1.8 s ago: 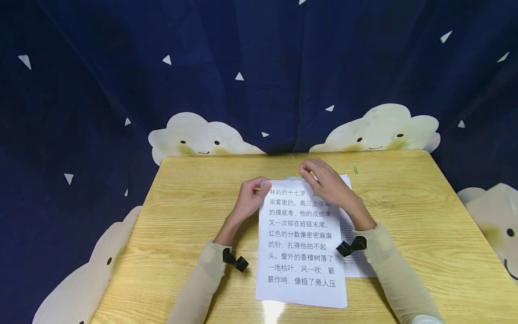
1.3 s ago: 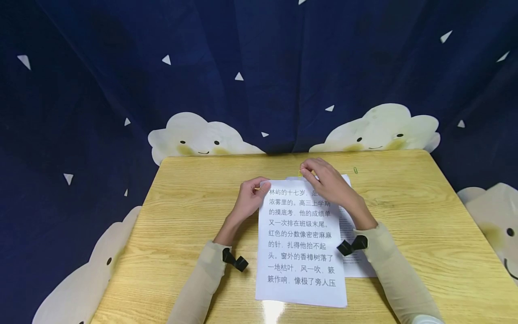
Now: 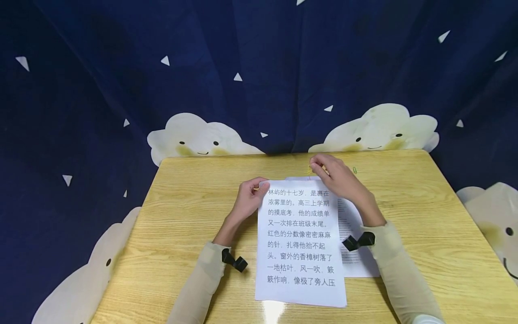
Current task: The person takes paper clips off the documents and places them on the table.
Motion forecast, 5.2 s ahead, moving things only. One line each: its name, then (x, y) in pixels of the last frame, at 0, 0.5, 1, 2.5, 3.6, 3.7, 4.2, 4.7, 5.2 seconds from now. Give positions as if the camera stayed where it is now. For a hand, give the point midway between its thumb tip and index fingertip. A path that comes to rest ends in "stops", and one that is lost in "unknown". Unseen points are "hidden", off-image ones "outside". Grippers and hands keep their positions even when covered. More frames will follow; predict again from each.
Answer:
document with large Chinese text: (299, 241) (299, 241) (297, 239) (293, 237) (292, 237) stops
yellow paper clip: (310, 170) (313, 168) (320, 166) (345, 164) (360, 171) stops
left hand: (273, 184) (273, 184) (271, 184) (265, 183) (264, 183) (264, 183) (263, 183) stops
right hand: (313, 167) (317, 166) (324, 164) (349, 161) (364, 166) stops

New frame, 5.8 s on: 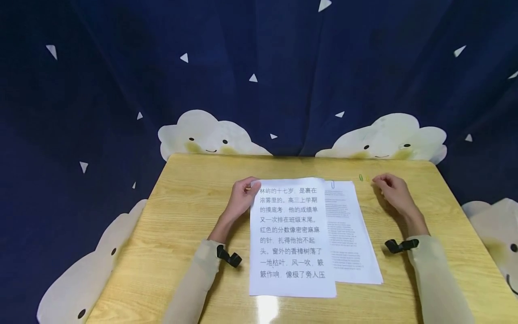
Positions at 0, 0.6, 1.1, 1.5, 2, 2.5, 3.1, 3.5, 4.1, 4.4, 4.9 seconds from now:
document with large Chinese text: (291, 235) (273, 236) (252, 232) (244, 229) (239, 226) stops
document with small dense text: (340, 229) (340, 229) (340, 229) (340, 229) (340, 229) (340, 229) (340, 229) (340, 229) (352, 232) (352, 231) (347, 229)
left hand: (264, 184) (244, 188) (227, 186) (224, 182) (225, 179) (224, 176) (284, 176) (299, 181) (304, 184) (302, 184) (299, 183)
right hand: (376, 179) (368, 189) (372, 190) (371, 190) (371, 191) (371, 192) (369, 192) (363, 192) (361, 193) (360, 193) (365, 191)

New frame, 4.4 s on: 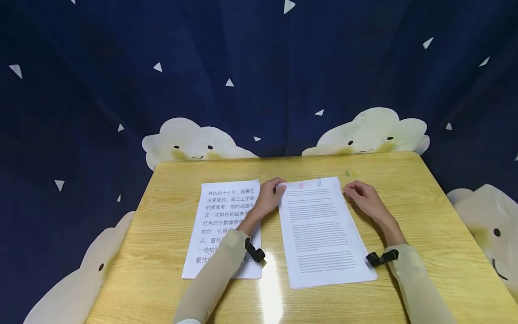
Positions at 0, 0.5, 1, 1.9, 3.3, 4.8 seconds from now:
document with small dense text: (321, 230) (317, 231) (317, 234) (314, 234) (309, 239) (309, 238)
right hand: (346, 189) (350, 187) (344, 180) (344, 166) (326, 179) (327, 180)

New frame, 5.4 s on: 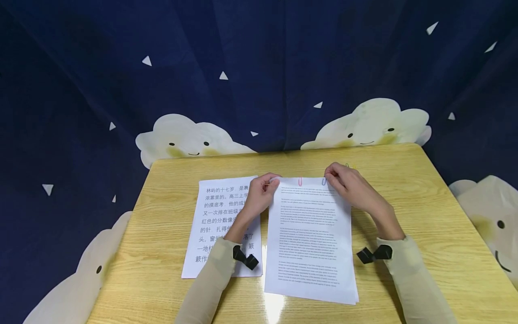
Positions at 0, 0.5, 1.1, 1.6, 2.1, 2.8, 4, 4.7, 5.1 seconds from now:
blue paper clip: (324, 181) (323, 181) (324, 180) (324, 179) (324, 179) (325, 179) (331, 174) (335, 173) (337, 172)
right hand: (328, 176) (328, 177) (328, 176) (328, 175) (328, 177) (329, 175) (336, 171) (340, 169) (342, 168)

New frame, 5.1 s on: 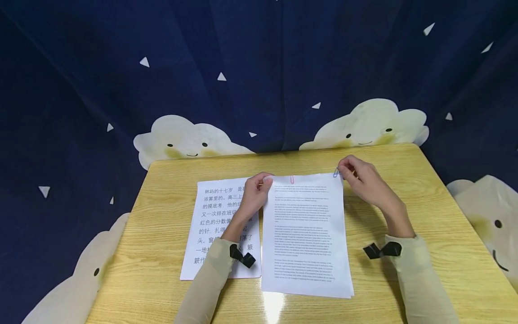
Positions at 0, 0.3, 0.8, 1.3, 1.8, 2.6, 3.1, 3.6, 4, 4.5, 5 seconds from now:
blue paper clip: (336, 173) (338, 173) (340, 172) (346, 170) (348, 170) (350, 176) stops
right hand: (341, 169) (342, 169) (345, 168) (348, 166) (351, 166) (354, 172) (354, 175) (353, 175) (353, 175) (354, 174) (356, 172)

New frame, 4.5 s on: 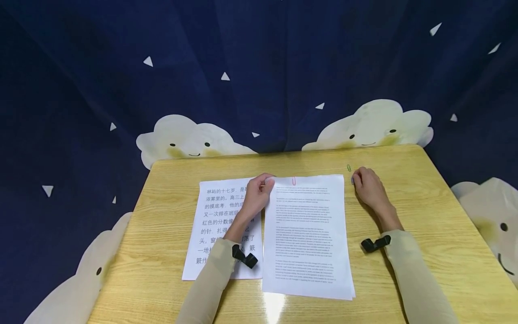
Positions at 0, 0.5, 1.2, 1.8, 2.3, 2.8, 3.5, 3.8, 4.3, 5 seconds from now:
document with small dense text: (307, 234) (307, 234) (308, 237) (310, 238) (310, 240) (311, 241) (316, 246) (317, 249) stops
left hand: (278, 179) (279, 180) (281, 183) (283, 184) (284, 185) (285, 185) (289, 187) (291, 188) stops
right hand: (357, 175) (359, 173) (362, 171) (350, 169) (332, 177) (327, 183) (317, 185) (312, 189) stops

